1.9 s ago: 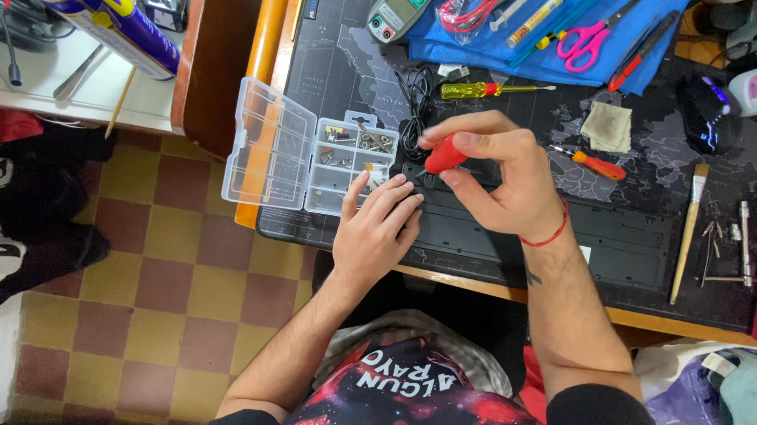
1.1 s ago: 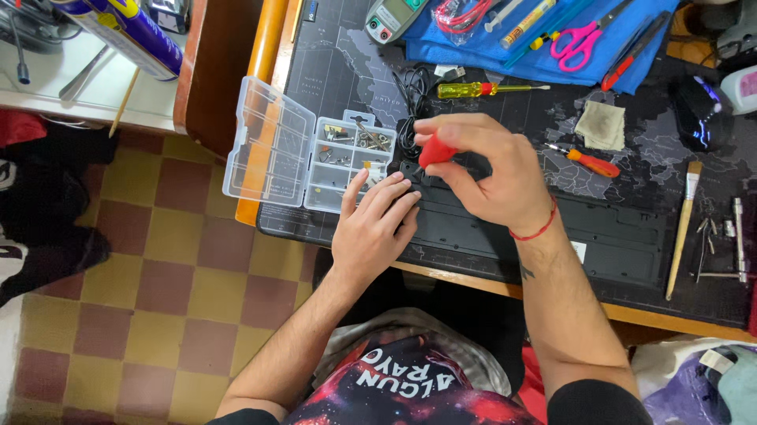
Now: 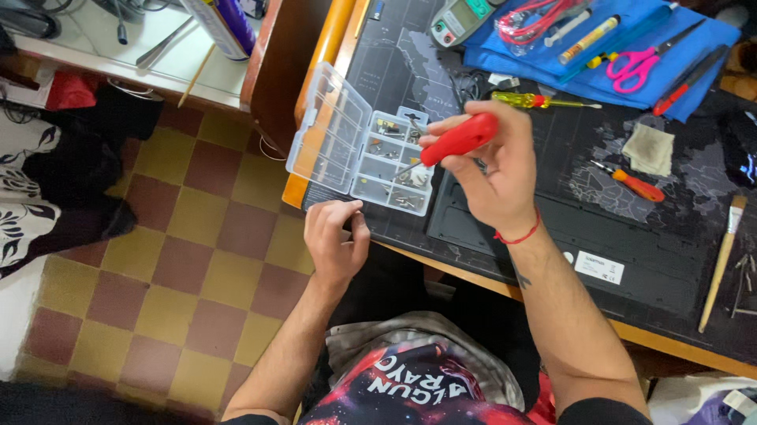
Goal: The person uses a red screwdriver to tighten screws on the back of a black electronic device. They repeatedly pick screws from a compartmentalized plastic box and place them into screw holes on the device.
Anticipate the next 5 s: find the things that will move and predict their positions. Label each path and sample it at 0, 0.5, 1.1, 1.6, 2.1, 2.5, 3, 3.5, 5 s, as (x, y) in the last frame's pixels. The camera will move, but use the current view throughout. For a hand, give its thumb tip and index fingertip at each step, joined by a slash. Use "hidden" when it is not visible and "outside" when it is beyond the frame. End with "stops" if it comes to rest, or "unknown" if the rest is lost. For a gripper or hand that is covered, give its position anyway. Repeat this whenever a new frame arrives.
red-handled screwdriver: (450, 145) (407, 151) (477, 105) (643, 147) (662, 161) (669, 167) (671, 181) (667, 182) (667, 174)
tiny metal screw: hidden hidden (397, 161) (517, 187) (541, 193) (541, 193) (531, 197) (527, 190) (537, 186)
left hand: (355, 213)/(358, 205) (354, 209)/(365, 197) (345, 207)/(358, 195) (430, 209)/(439, 204) (533, 208)/(538, 183) (523, 198)/(533, 192) (518, 199)/(516, 195) (513, 192)/(513, 184) (533, 194)/(535, 182)
right hand: (449, 160)/(470, 113) (395, 174)/(409, 121) (484, 103)/(510, 64) (673, 144)/(688, 116) (694, 163)/(698, 135) (704, 172)/(713, 143) (722, 196)/(725, 158) (693, 194)/(730, 154) (675, 177)/(714, 151)

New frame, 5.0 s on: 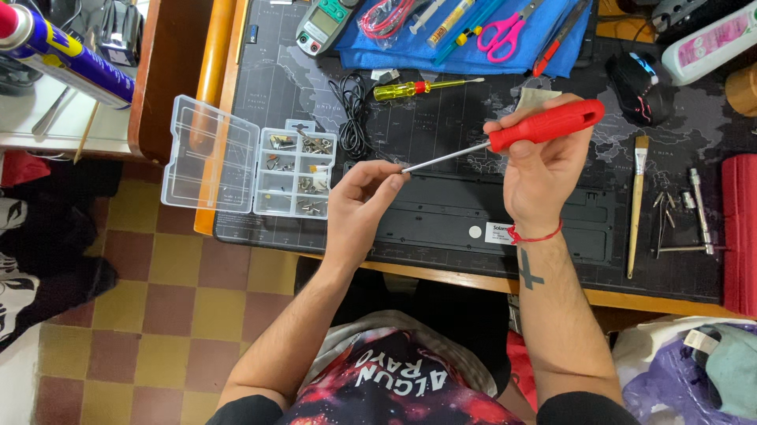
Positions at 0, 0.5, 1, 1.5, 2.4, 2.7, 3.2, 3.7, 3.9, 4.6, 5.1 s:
red-handled screwdriver: (516, 135) (521, 133) (528, 127) (528, 134) (535, 121) (533, 120) (549, 120) (640, 127) (677, 125) (732, 152) outside
tiny metal screw: (403, 171) (409, 169) (422, 167) (430, 178) (436, 166) (434, 166) (445, 159) (521, 171) (552, 169) (600, 183) (626, 181)
left hand: (403, 179)/(403, 167) (385, 182)/(380, 157) (369, 218)/(376, 207) (332, 215)/(332, 198) (314, 216)/(321, 200) (313, 215)/(326, 199) (309, 213)/(323, 199) (342, 205)/(357, 201) (426, 226)/(444, 217) (477, 223)/(489, 218) (471, 222)/(488, 222)
right hand: (517, 137)/(552, 104) (525, 134)/(561, 100) (527, 131)/(560, 105) (531, 129)/(559, 105) (541, 119)/(564, 92) (538, 115)/(561, 89) (552, 113)/(585, 89) (647, 131)/(681, 95) (682, 127)/(735, 89) (732, 164)/outside outside

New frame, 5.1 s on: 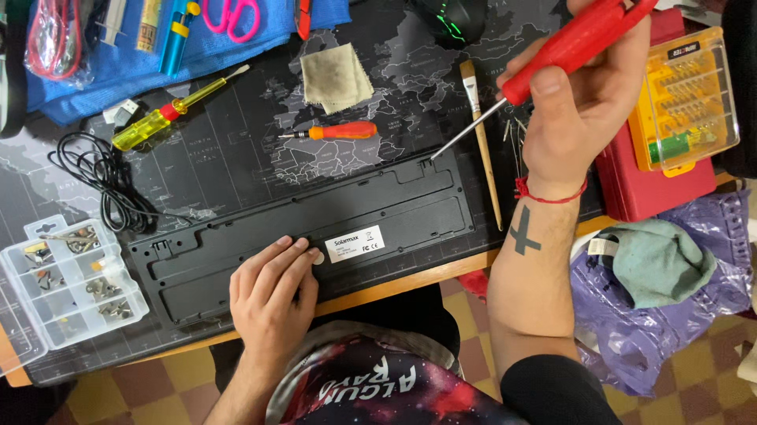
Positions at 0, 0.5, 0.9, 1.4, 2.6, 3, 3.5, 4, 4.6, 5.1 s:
red-handled screwdriver: (550, 63) (545, 69) (532, 77) (512, 79) (406, 127) (396, 135) (394, 142) (407, 130) (213, 155) (140, 196)
tiny metal screw: (432, 158) (445, 167) (444, 172) (429, 181) (332, 229) (318, 221) (314, 229) (319, 214) (163, 238) (103, 246)
left hand: (301, 258)/(316, 252) (293, 259)/(318, 251) (288, 263)/(315, 251) (277, 268)/(302, 260) (242, 302)/(273, 312) (276, 273)/(290, 255) (309, 228)/(305, 232) (293, 243)/(282, 227) (183, 315)/(187, 294) (169, 307)/(185, 293)
right hand: (548, 75)/outside (538, 79)/(577, 20) (531, 78)/(554, 34) (513, 81)/(533, 33) (403, 144)/(414, 90) (387, 149)/(411, 100) (387, 160)/(407, 108) (404, 146)/(426, 93) (218, 173)/(192, 62) (175, 216)/(87, 138)

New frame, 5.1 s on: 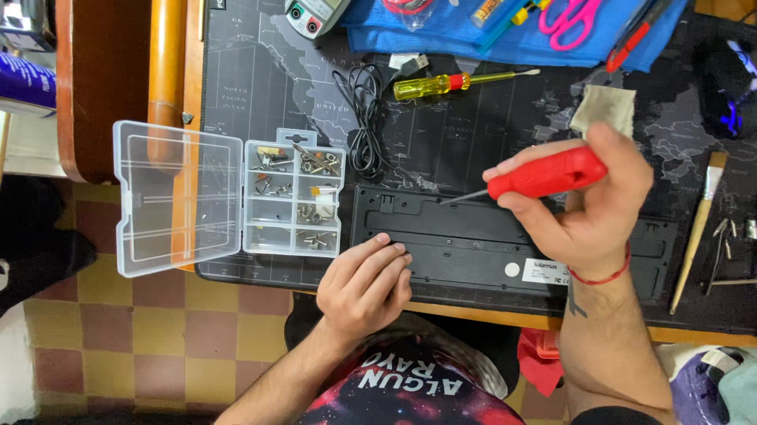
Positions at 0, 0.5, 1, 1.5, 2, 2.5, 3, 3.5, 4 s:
red-handled screwdriver: (528, 181) (488, 186) (450, 186) (455, 210) (452, 211) (585, 190) (700, 259) (676, 261) (646, 241)
tiny metal screw: (441, 203) (392, 198) (347, 186) (352, 233) (354, 231) (440, 201) (551, 246) (545, 256) (489, 261)
left hand: (406, 269)/(411, 259) (400, 266)/(404, 262) (361, 322)/(366, 307) (334, 308)/(349, 283) (344, 283)/(359, 269) (356, 283)/(362, 270) (415, 307)/(420, 300) (487, 261)/(500, 246) (486, 276)/(493, 254)
right hand: (500, 201)/(592, 127) (468, 208)/(536, 143) (431, 201)/(497, 170) (445, 222)/(497, 182) (443, 232)/(492, 181) (580, 196)/(696, 154) (702, 261)/outside (672, 260)/outside (670, 255)/outside

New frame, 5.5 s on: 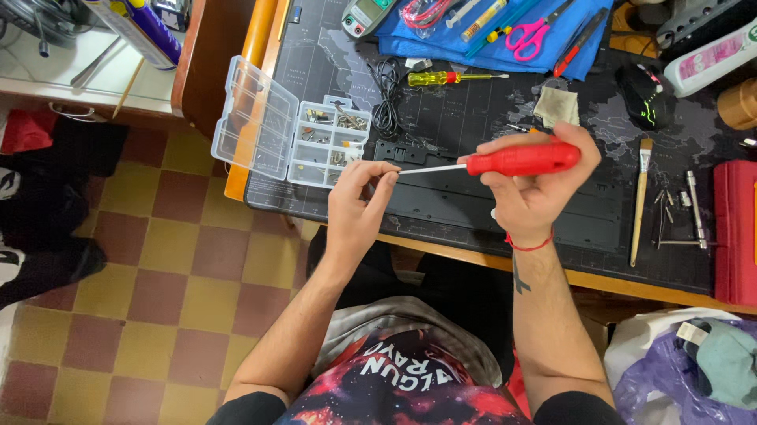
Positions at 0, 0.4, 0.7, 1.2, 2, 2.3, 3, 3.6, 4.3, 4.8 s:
red-handled screwdriver: (499, 162) (466, 147) (437, 140) (410, 144) (390, 136) (376, 145) (396, 141) (383, 140) (383, 141) (393, 141)
tiny metal screw: (400, 172) (389, 175) (381, 173) (376, 171) (371, 162) hidden hidden hidden hidden hidden
left hand: (393, 170)/(397, 171) (364, 183)/(371, 172) (380, 200)/(386, 194) stops
right hand: (482, 175)/(557, 126) (447, 160)/(507, 98) (419, 154)/(456, 93) (401, 155)/(413, 101) (394, 139)/(380, 117) (370, 158)/(370, 139) (389, 155)/(408, 136) (377, 151)/(385, 131) (378, 145)/(381, 135) (384, 152)/(399, 133)

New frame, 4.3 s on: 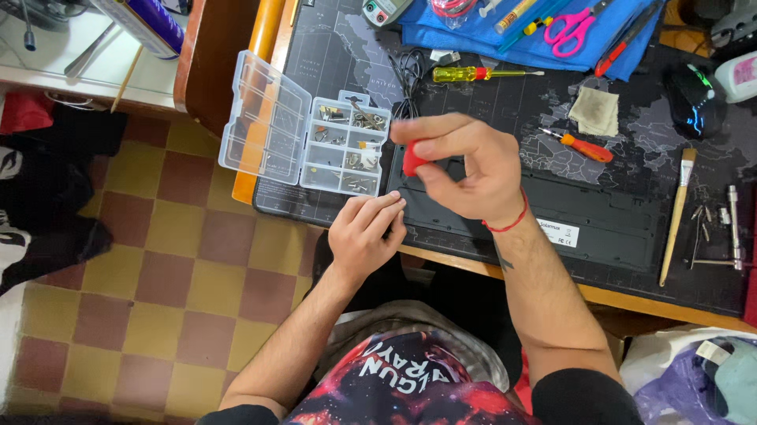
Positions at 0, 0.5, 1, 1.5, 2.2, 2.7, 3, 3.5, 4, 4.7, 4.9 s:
red-handled screwdriver: (414, 161) (424, 160) (425, 160) (432, 154) (431, 158) (430, 163) (424, 166) (429, 172) (424, 159) (425, 163) (429, 166)
right hand: (408, 165)/(412, 154) (413, 171)/(432, 151) (410, 172)/(434, 152) (422, 168)/(434, 148) (418, 178)/(437, 148) (417, 178)/(440, 158) (408, 184)/(429, 164) (429, 192)/(436, 169) (407, 174)/(433, 152) (414, 176)/(434, 159) (425, 185)/(434, 158)

